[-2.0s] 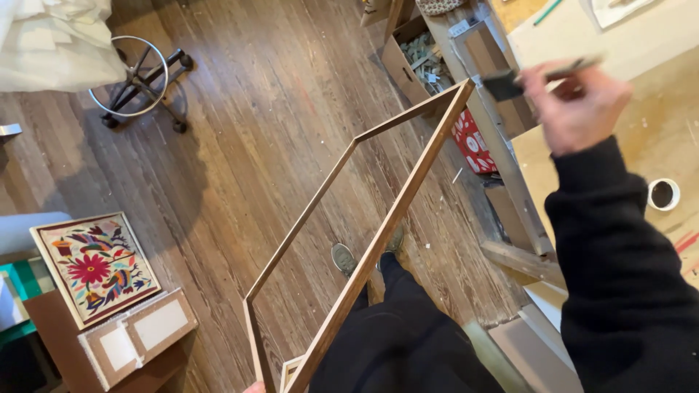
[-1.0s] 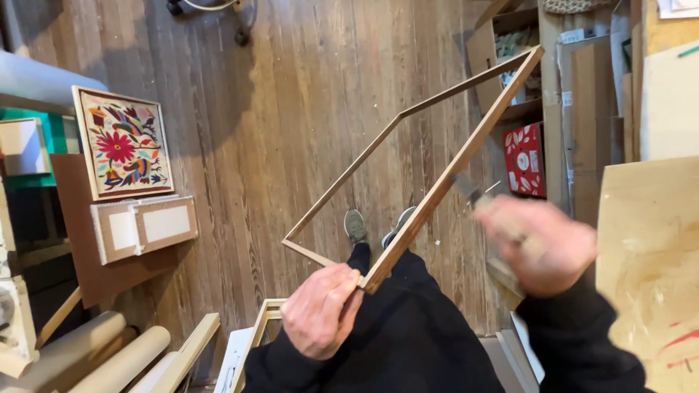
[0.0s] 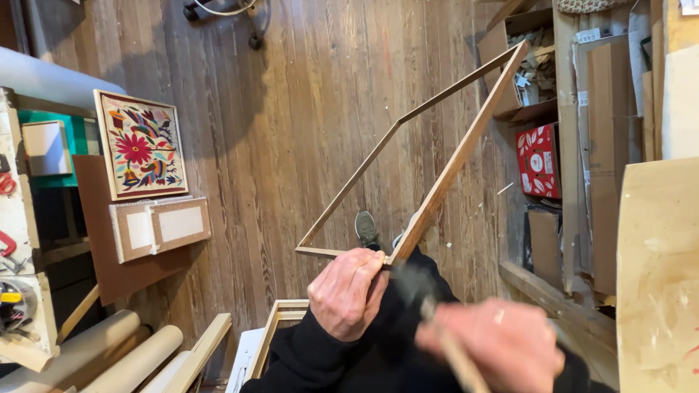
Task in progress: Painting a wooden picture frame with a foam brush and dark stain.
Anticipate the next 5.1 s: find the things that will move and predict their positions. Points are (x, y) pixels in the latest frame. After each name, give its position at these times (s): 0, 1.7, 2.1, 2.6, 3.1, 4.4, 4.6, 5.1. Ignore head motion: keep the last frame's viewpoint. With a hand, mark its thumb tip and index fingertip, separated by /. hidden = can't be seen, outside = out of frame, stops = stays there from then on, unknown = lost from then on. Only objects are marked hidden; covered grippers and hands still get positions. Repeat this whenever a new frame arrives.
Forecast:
wooden picture frame: (406, 169) (514, 125) outside outside outside outside stops
foam brush with wooden handle: (439, 330) outside outside outside outside outside outside outside
left hand: (385, 268)/(379, 254) outside outside outside outside outside outside outside
right hand: (440, 329)/(449, 311) outside outside outside outside outside outside outside

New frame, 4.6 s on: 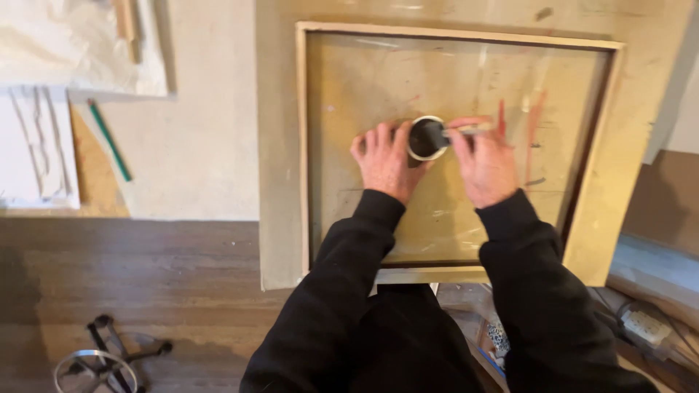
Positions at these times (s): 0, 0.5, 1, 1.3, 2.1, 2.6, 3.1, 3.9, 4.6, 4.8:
foam brush with wooden handle: (459, 133) (691, 226) (636, 249) (622, 247) (618, 247) (627, 238) (630, 230) (626, 272) (649, 226) (694, 104)
left hand: (429, 162)/(409, 122) (434, 224)/(420, 182) (406, 340)/(398, 328) (405, 350)/(397, 337) (414, 353)/(406, 340) (414, 354)/(406, 342) (415, 355)/(406, 344) (415, 354)/(406, 342) stops
right hand: (454, 133)/(458, 127) outside/(698, 216) (636, 248)/(628, 248) (624, 246)/(619, 245) (620, 246)/(614, 246) (627, 237)/(619, 237) (624, 235)/(620, 234) (633, 269)/(624, 265) (649, 228)/(641, 216) (684, 118)/(674, 114)

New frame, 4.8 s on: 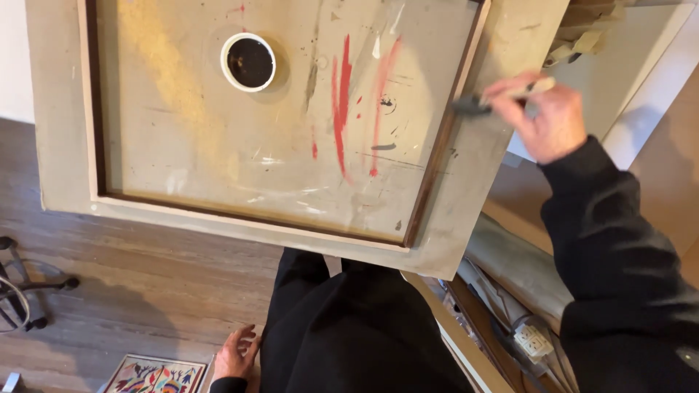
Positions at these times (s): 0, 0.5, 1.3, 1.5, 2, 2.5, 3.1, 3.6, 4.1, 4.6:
foam brush with wooden handle: (502, 96) (475, 128) outside (552, 3) outside outside outside outside (494, 76) (506, 84)
right hand: (492, 110)/(486, 106) (474, 137)/(472, 127) outside outside/(543, 4) outside outside outside outside (486, 93)/(491, 67) (497, 94)/(501, 88)

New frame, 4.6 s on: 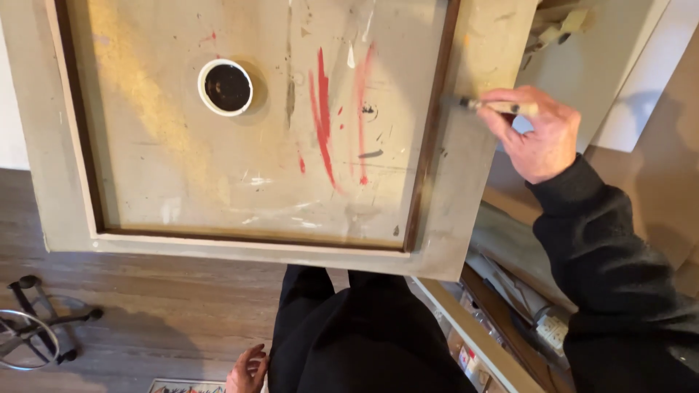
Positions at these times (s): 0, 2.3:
foam brush with wooden handle: (489, 106) (319, 300)
left hand: (266, 358)/(261, 345) (23, 231)/(36, 228)
right hand: (480, 117)/(484, 109) (310, 299)/(320, 293)

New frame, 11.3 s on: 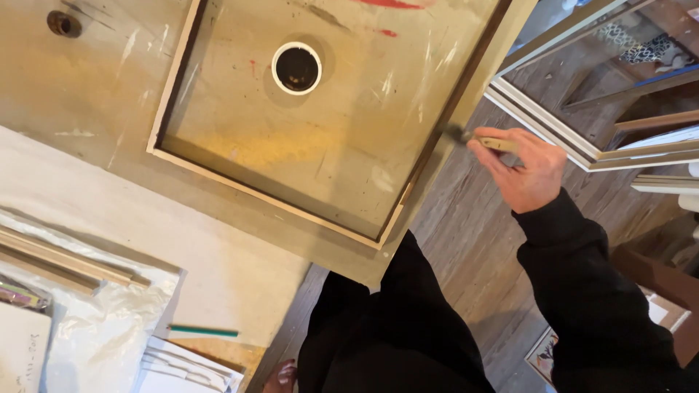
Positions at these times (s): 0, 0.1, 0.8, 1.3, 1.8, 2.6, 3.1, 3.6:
foam brush with wooden handle: (478, 140) (453, 170) (401, 239) (407, 252) (420, 237) (414, 258) (425, 239) (424, 255)
left hand: (294, 371)/(292, 361) (292, 370)/(290, 359) (298, 371)/(296, 360) (276, 377)/(279, 363) (264, 370)/(270, 365) (267, 366)/(275, 365) (268, 372)/(275, 372) (276, 382)/(278, 370)
right hand: (468, 154)/(474, 144) (451, 181)/(453, 169) (408, 245)/(405, 231) (415, 260)/(412, 246) (427, 241)/(427, 228) (414, 264)/(415, 249) (423, 247)/(425, 236) (419, 264)/(422, 252)

